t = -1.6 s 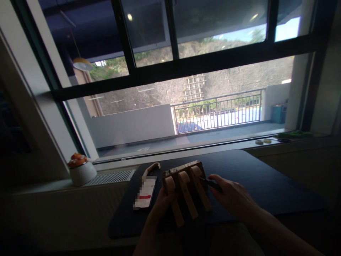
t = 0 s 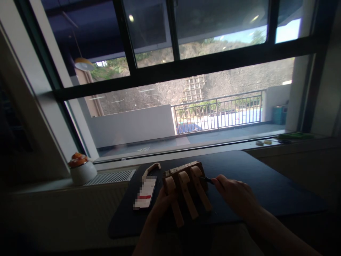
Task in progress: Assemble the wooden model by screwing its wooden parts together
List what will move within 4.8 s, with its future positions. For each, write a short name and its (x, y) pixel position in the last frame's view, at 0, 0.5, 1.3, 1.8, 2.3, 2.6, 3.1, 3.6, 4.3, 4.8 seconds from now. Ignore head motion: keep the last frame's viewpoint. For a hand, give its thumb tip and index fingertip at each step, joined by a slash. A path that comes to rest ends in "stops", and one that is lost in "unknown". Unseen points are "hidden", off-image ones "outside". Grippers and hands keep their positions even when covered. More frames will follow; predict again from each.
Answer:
wooden hook rack: (185, 188) (185, 188) (185, 186) (186, 187) (183, 173) (176, 177) (178, 178) stops
black-handled screwdriver: (208, 180) (209, 182) (208, 183) (209, 183) (201, 173) (187, 179) (188, 182) (186, 182) (182, 186) (189, 187)
left hand: (177, 195)/(175, 184) (176, 195)/(175, 182) (174, 190)/(167, 171) (192, 171)/(188, 169) (178, 166)/(173, 156) (174, 177)/(166, 165) (174, 177)/(170, 168) (168, 178)/(170, 166) (171, 176)/(168, 165) (173, 177)/(170, 166)
right hand: (214, 179)/(218, 188) (213, 185)/(205, 178) (211, 186)/(207, 184) (211, 185)/(206, 183) (205, 177)/(198, 171) (192, 181)/(186, 176) (193, 186)/(186, 178) (192, 186)/(184, 180) (194, 194)/(183, 186) (192, 190)/(186, 183)

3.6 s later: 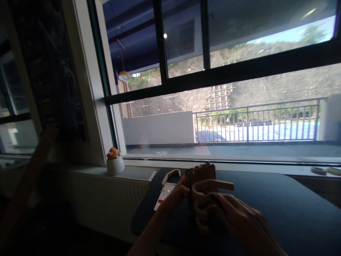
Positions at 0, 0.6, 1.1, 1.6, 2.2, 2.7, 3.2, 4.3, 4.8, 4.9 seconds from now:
black-handled screwdriver: (214, 199) (210, 203) (217, 206) (219, 203) (218, 204) (221, 204) (216, 206) (213, 203) (214, 203) (216, 206)
left hand: (192, 188)/(195, 176) (195, 187)/(192, 174) (198, 189)/(195, 176) (198, 190)/(194, 176) (200, 190)/(197, 176) (200, 192)/(197, 168) (202, 195)/(203, 172) (202, 194)/(202, 174) stops
right hand: (222, 206)/(211, 196) (224, 216)/(210, 203) (221, 210)/(214, 200) (218, 204)/(216, 202) (220, 208)/(217, 203) (225, 211)/(218, 198) (221, 214)/(216, 211) (216, 203)/(212, 206) (222, 210)/(213, 205) (217, 207)/(212, 205)

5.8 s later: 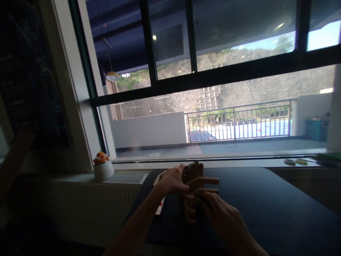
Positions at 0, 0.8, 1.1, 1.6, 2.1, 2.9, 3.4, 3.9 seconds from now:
right hand: (207, 204)/(200, 197) (210, 195)/(204, 197) (212, 205)/(203, 197) (209, 202)/(204, 199) (210, 201)/(206, 204) unknown

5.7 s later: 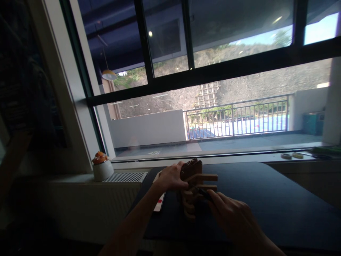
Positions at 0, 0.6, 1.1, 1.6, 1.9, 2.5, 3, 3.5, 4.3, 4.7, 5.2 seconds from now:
black-handled screwdriver: (205, 194) (203, 193) (204, 195) (203, 192) (202, 194) (201, 193) (206, 192) (201, 192) (203, 190) (199, 188) (206, 190)
right hand: (213, 200)/(206, 194) (212, 201)/(204, 193) (210, 193)/(206, 207) (213, 199)/(206, 198) (205, 192)/(202, 207) (207, 198)/(202, 194) (209, 197)/(203, 188) (204, 191)/(202, 201) (207, 188)/(205, 198) (212, 197)/(201, 191) (204, 192)/(201, 189)

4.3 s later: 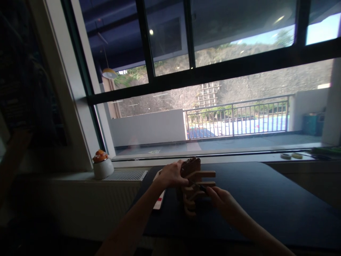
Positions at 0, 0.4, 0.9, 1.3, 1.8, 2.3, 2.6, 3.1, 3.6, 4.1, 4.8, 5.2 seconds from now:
left hand: (189, 184)/(187, 167) (189, 184)/(186, 167) (189, 184)/(186, 168) (189, 184)/(187, 168) (189, 184)/(186, 166) (189, 184)/(187, 168) (189, 184)/(187, 168) (188, 184)/(188, 167) (189, 184)/(187, 168) (189, 185)/(188, 168) (188, 183)/(187, 167) (184, 173)/(183, 165)
right hand: (207, 187)/(204, 197) (212, 196)/(200, 189) (204, 191)/(200, 188) (205, 193)/(199, 189) (208, 199)/(199, 183) (204, 188)/(201, 198) (205, 198)/(198, 185) (202, 185)/(199, 190) (213, 198)/(198, 189) (199, 189)/(196, 195) (207, 195)/(202, 191) (204, 185)/(202, 200)

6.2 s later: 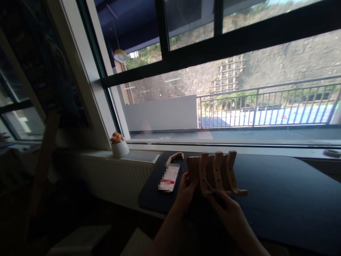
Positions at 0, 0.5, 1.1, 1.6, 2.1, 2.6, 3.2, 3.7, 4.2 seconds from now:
black-handled screwdriver: (215, 193) (210, 195) (209, 196) (209, 195) (209, 198) (208, 198) (239, 202) (224, 199) (219, 197)
left hand: (197, 179)/(193, 173) (198, 179)/(193, 174) (200, 180)/(194, 174) (200, 180)/(194, 174) (201, 181)/(195, 174) (200, 181)/(195, 174) (203, 183)/(198, 175) (200, 183)/(197, 176) (204, 185)/(197, 175)
right hand: (210, 196)/(209, 191) (208, 197)/(208, 193) (210, 198)/(209, 193) (210, 198)/(210, 193) (210, 199)/(209, 196) (208, 199)/(207, 197) (240, 204)/(231, 194) (229, 202)/(220, 197) (227, 202)/(219, 201)

